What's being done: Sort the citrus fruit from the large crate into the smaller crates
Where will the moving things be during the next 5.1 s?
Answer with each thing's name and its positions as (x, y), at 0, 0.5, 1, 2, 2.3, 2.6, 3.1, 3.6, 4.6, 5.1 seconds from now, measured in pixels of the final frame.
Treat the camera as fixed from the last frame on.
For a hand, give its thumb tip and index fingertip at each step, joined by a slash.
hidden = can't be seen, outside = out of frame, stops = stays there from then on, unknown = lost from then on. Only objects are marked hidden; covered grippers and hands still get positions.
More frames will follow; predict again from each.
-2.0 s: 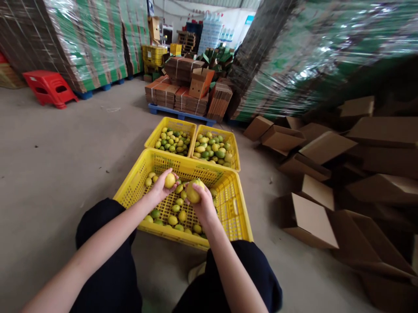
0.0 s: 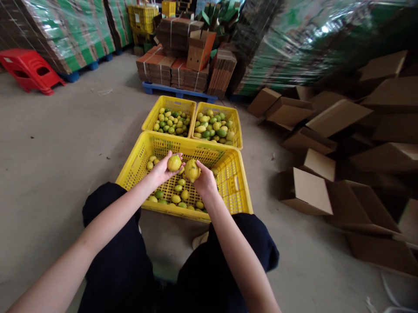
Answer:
small yellow lemon: (174, 163) (173, 162) (178, 164) (185, 159) (180, 162) (177, 160) (176, 158) (183, 156) (177, 164) (177, 167)
large yellow lemon: (192, 170) (198, 170) (194, 169) (202, 161) (201, 163) (199, 168) (198, 169) (199, 163) (199, 171) (198, 172)
left hand: (173, 150)/(180, 153) (175, 155)/(179, 158) (176, 159)/(183, 159) (183, 162)/(183, 152) (182, 163)/(184, 155) (175, 156)/(184, 156) (174, 149)/(184, 160) (189, 164)/(184, 150) (177, 153)/(182, 157) (174, 154)/(181, 159)
right hand: (195, 161)/(194, 162) (200, 160)/(196, 165) (198, 159)/(194, 165) (199, 162)/(207, 157) (203, 161)/(203, 158) (197, 161)/(196, 162) (199, 160)/(195, 162) (192, 167)/(202, 157) (201, 160)/(200, 162) (201, 158)/(198, 162)

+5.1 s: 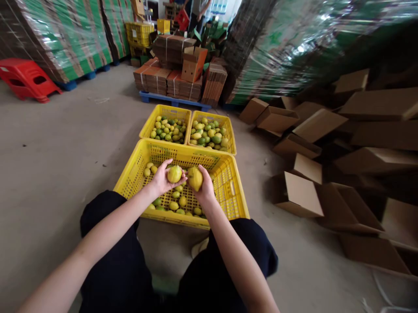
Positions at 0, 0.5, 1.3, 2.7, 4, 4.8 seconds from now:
large yellow lemon: (195, 178) (193, 177) (192, 177) (203, 182) hidden hidden
right hand: (197, 164)/(195, 168) (196, 168)/(193, 169) (192, 168)/(191, 169) (202, 172)/(199, 174) (197, 203)/(198, 197) (205, 204)/(205, 198)

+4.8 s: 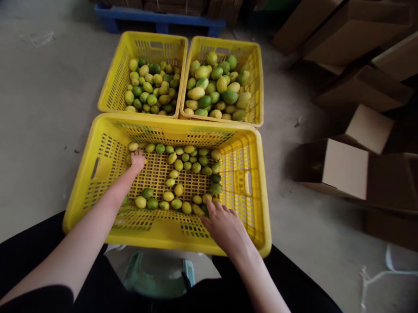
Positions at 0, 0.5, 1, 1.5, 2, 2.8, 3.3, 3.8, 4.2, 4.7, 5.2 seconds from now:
oval yellow lemon: (142, 160) (133, 182) (139, 207) (142, 206) (124, 201) (128, 224) (126, 223) (121, 217) (145, 194) (168, 243) (164, 280)
small yellow-green lemon: hidden hidden hidden hidden (181, 164) (167, 221) (162, 227) (158, 227) (165, 203) (155, 222) (152, 214)
left hand: (148, 164)/(146, 160) (126, 177)/(146, 174) (156, 192)/(155, 193) (162, 191)/(159, 189) (132, 194)/(145, 173) (147, 219)/(143, 203) (143, 217)/(139, 201) (141, 226)/(137, 185) (146, 192)/(155, 170) (153, 222)/(158, 190) (162, 232)/(159, 203)
right hand: (202, 217)/(203, 202) (195, 218)/(199, 196) (188, 202)/(191, 195) (190, 201)/(193, 196) (172, 176)/(177, 160) (160, 227)/(171, 216) (151, 229)/(163, 219) (152, 235)/(167, 220) (162, 204)/(166, 185) (165, 236)/(163, 195) (165, 272)/(165, 208)

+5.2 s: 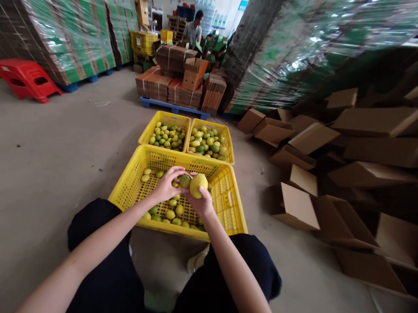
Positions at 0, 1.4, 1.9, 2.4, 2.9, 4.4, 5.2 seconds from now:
small yellow-green lemon: (185, 181) (181, 176) (180, 181) (182, 175) (182, 176) (180, 168) (180, 176)
left hand: (189, 189)/(189, 176) (185, 183)/(186, 171) (183, 172)/(181, 185) (185, 183)/(185, 168) (183, 176)/(186, 174) (177, 168)/(176, 166) (179, 168)/(183, 174)
right hand: (198, 184)/(193, 175) (189, 187)/(198, 177) (195, 176)/(190, 184) (194, 183)/(201, 171) (197, 178)/(195, 178) (202, 174)/(195, 177) (199, 176)/(194, 178)

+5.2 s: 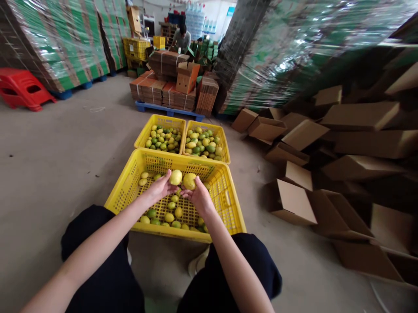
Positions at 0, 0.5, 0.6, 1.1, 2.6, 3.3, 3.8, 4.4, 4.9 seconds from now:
oval yellow lemon: (190, 181) (191, 179) (190, 176) (185, 179) (212, 181) (198, 199) (178, 248) hidden hidden
left hand: (175, 170)/(179, 176) (178, 180)/(173, 170) (176, 176)/(174, 168) (171, 170)/(173, 170) unknown
right hand: (193, 177)/(189, 179) (185, 188)/(196, 175) (187, 186)/(197, 174) (189, 185)/(188, 176) (215, 176)/(210, 177) (199, 189)/(194, 194) (175, 232)/(173, 237) (187, 201)/(189, 201) (200, 213)/(201, 207)

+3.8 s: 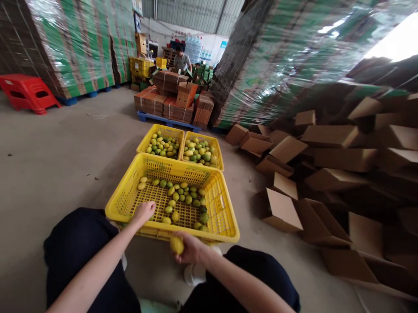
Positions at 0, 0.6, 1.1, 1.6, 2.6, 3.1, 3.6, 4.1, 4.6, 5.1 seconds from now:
yellow lemon with a green tinge: (175, 217) (175, 217) (175, 217) (175, 217) (171, 195) (170, 183) (175, 184) (179, 200) (178, 201) (185, 187)
large green lemon: hidden hidden (202, 229) (202, 229) (202, 229) (202, 233) (192, 198) (211, 219) (208, 227) (199, 198)
right hand: (175, 229)/(173, 234) (186, 201)/(188, 202) (197, 214)/(198, 208) (203, 210)/(202, 202) (188, 212)/(188, 206) (193, 225)/(195, 224) (183, 197)/(187, 199) (206, 228)/(209, 204) (211, 225)/(208, 212) (202, 195)/(201, 190)

